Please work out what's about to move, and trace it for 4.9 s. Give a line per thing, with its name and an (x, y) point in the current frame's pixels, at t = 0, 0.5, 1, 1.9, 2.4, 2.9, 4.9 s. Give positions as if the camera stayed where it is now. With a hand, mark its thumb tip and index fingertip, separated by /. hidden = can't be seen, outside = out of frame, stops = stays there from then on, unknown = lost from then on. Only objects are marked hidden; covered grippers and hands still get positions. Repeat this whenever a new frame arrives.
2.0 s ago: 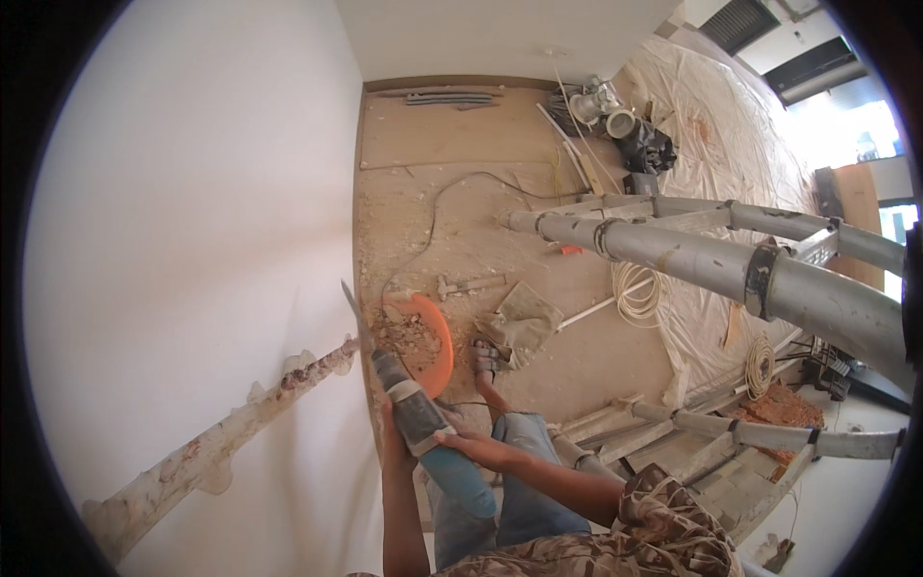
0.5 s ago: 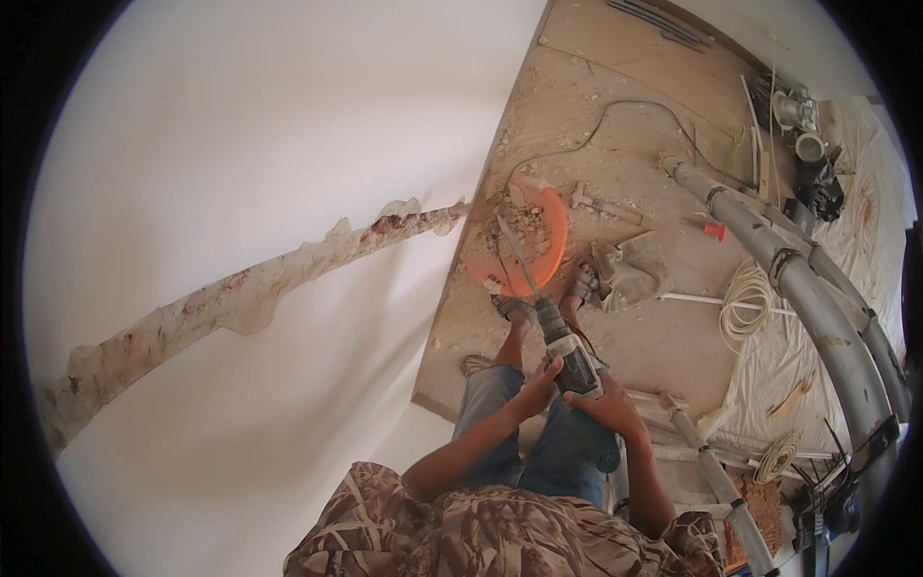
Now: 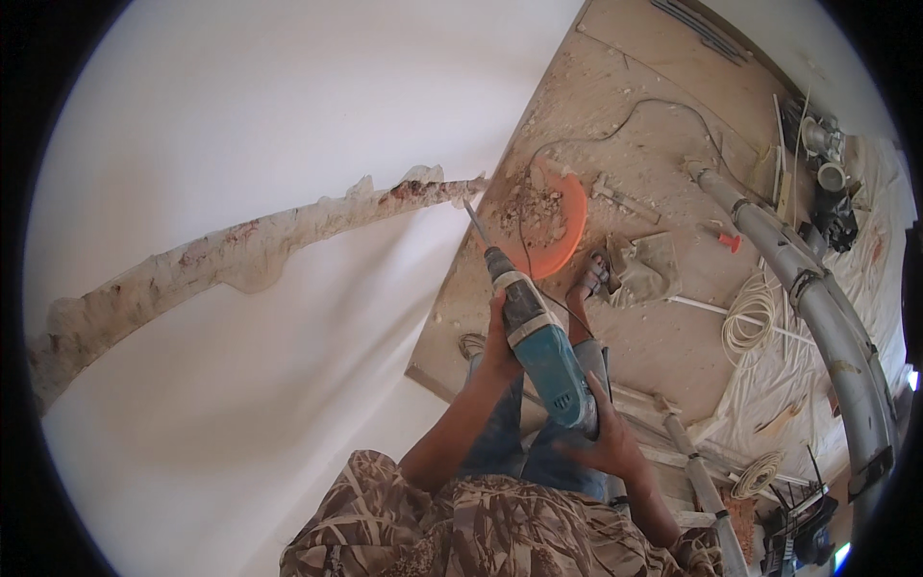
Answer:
teal rotary hammer drill: (537, 339) (515, 372) (447, 389) (463, 388) (464, 402) (453, 405) (481, 432)
left hand: (493, 291)/(539, 295) (453, 303)/(511, 302) (389, 307)/(452, 318) (401, 313)/(450, 314) (400, 327)/(453, 329) (391, 327)/(449, 330) (416, 352)/(472, 355)
right hand: (560, 450)/(591, 375) (544, 487)/(575, 401) (478, 506)/(513, 443) (482, 488)/(515, 421) (485, 506)/(515, 438) (471, 507)/(507, 437) (498, 526)/(537, 473)

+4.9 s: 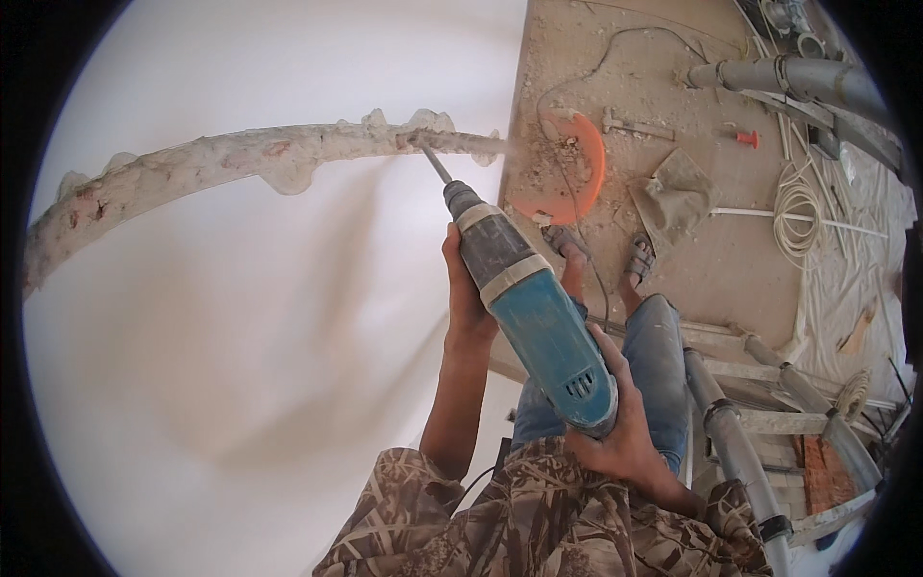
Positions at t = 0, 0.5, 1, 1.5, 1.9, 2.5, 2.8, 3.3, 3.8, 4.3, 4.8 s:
teal rotary hammer drill: (522, 293) (495, 275) (471, 263) (494, 266) (489, 236) (448, 253) (390, 248) (511, 245) (476, 234) (490, 248) (488, 218)
left hand: (441, 228)/(500, 226) (422, 212)/(474, 207) (411, 209)/(466, 206) (425, 211)/(483, 207) (424, 187)/(474, 183) (391, 205)/(446, 198) (365, 196)/(419, 190) (414, 205)/(485, 183) (404, 198)/(460, 187) (403, 201)/(467, 187) (406, 191)/(460, 180)
right hand: (567, 422)/(596, 325) (538, 405)/(572, 301) (520, 386)/(543, 287) (543, 391)/(564, 296) (539, 352)/(559, 260) (493, 400)/(516, 281) (416, 404)/(425, 266) (575, 387)/(594, 268) (531, 366)/(544, 238) (556, 404)/(567, 269) (572, 350)/(565, 212)

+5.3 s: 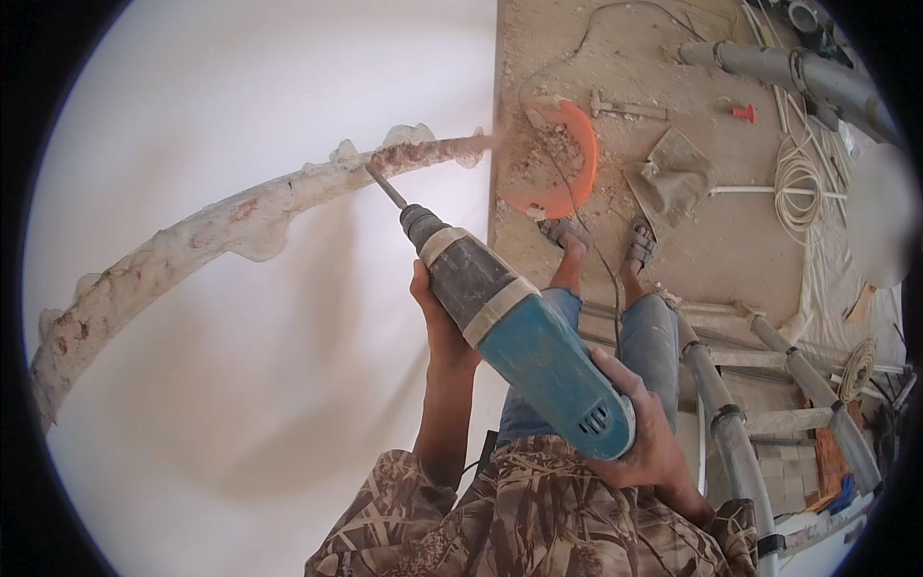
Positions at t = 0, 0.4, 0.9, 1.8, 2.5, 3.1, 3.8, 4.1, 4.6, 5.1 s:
teal rotary hammer drill: (512, 325) (472, 319) (385, 307) (457, 324) (421, 305) (510, 320) (584, 315) (640, 245) (582, 163) (422, 277)
left hand: (404, 264)/(463, 245) (383, 256)/(444, 240) (352, 229)/(395, 212) (376, 261)/(440, 247) (364, 242)/(411, 217) (428, 273)/(482, 245) (480, 259)/(540, 240) (474, 209)/(534, 197) (410, 162)/(495, 142) (370, 244)/(425, 209)
right hand: (585, 454)/(595, 348) (541, 464)/(554, 351) (473, 489)/(441, 340) (527, 459)/(543, 350) (507, 450)/(494, 334) (566, 402)/(558, 328) (656, 438)/(681, 338) (759, 380)/(763, 294) (790, 260)/(794, 188) (498, 446)/(481, 313)

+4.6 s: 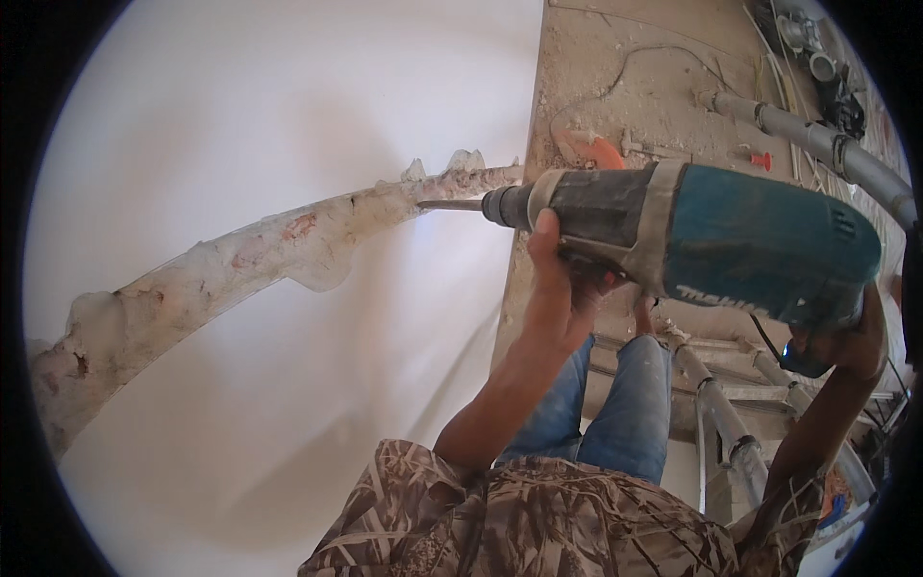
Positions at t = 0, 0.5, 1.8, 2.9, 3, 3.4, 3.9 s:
teal rotary hammer drill: (681, 232) (515, 324) (580, 369) (581, 380) (584, 391) (567, 395) (549, 378)
left hand: (528, 206)/(596, 195) (434, 277)/(502, 249) (494, 298)/(556, 292) (505, 310)/(555, 306) (501, 318)/(552, 312) (477, 329)/(531, 311) (466, 304)/(520, 295)
right hand: (819, 322)/(827, 264) (596, 487)/(595, 369) (616, 485)/(647, 399) (615, 494)/(651, 413) (619, 501)/(652, 416) (616, 515)/(638, 421) (592, 491)/(626, 399)

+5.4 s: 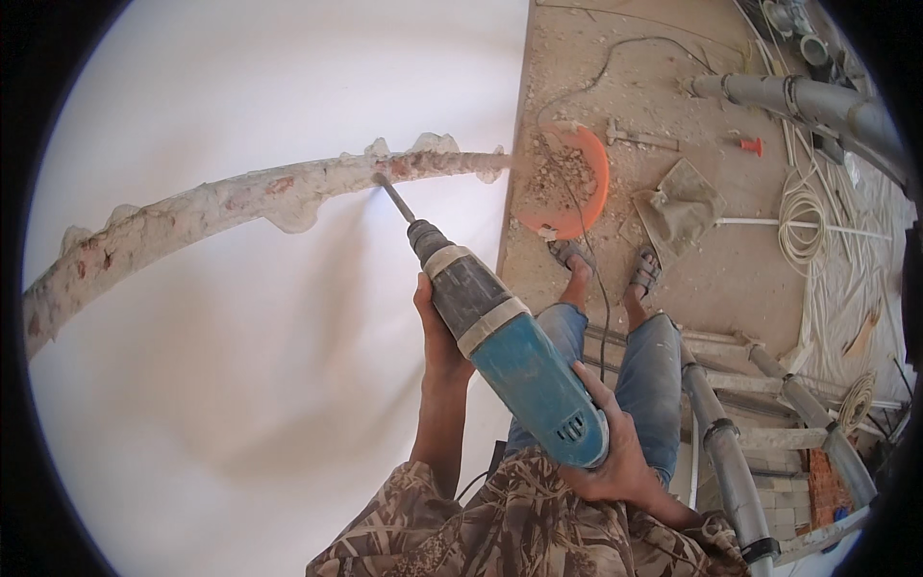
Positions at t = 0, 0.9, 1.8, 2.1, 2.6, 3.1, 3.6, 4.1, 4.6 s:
teal rotary hammer drill: (502, 338) (491, 311) (506, 259) (544, 288) (500, 297) (524, 321) (531, 321) (547, 307) (525, 299)
left hand: (412, 278)/(470, 267) (408, 261)/(470, 246) (426, 221)/(477, 212) (443, 236)/(493, 224) (405, 248)/(463, 233) (426, 257)/(481, 249) (437, 246)/(485, 240) (449, 243)/(493, 237) (421, 230)/(477, 220)
right hand: (558, 459)/(580, 361) (551, 452)/(568, 340) (580, 395)/(583, 280) (624, 423)/(632, 304) (567, 453)/(591, 322) (585, 441)/(602, 342) (581, 441)/(603, 341) (611, 428)/(625, 332) (586, 448)/(616, 329)

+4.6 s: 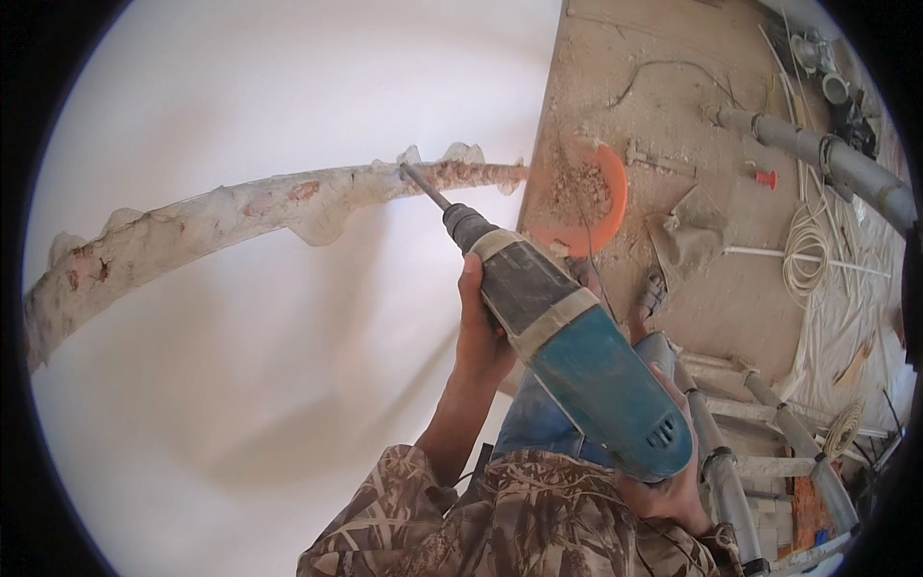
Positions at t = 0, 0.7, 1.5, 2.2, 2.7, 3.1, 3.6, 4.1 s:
teal rotary hammer drill: (565, 336) (586, 361) (417, 371) (558, 433) (492, 356) (576, 227) (556, 172) (487, 269)
left hand: (460, 255)/(515, 247) (481, 288)/(535, 275) (346, 296)/(429, 269) (499, 364)/(569, 349) (446, 285)/(508, 276) (467, 211)/(526, 185) (446, 175)/(507, 153) (408, 240)/(477, 210)
right hand: (612, 479)/(647, 369) (641, 472)/(660, 385) (475, 522)/(470, 427) (592, 538)/(613, 473) (552, 522)/(517, 400) (750, 368)/(703, 197) (748, 276)/(686, 141) (613, 432)/(581, 255)

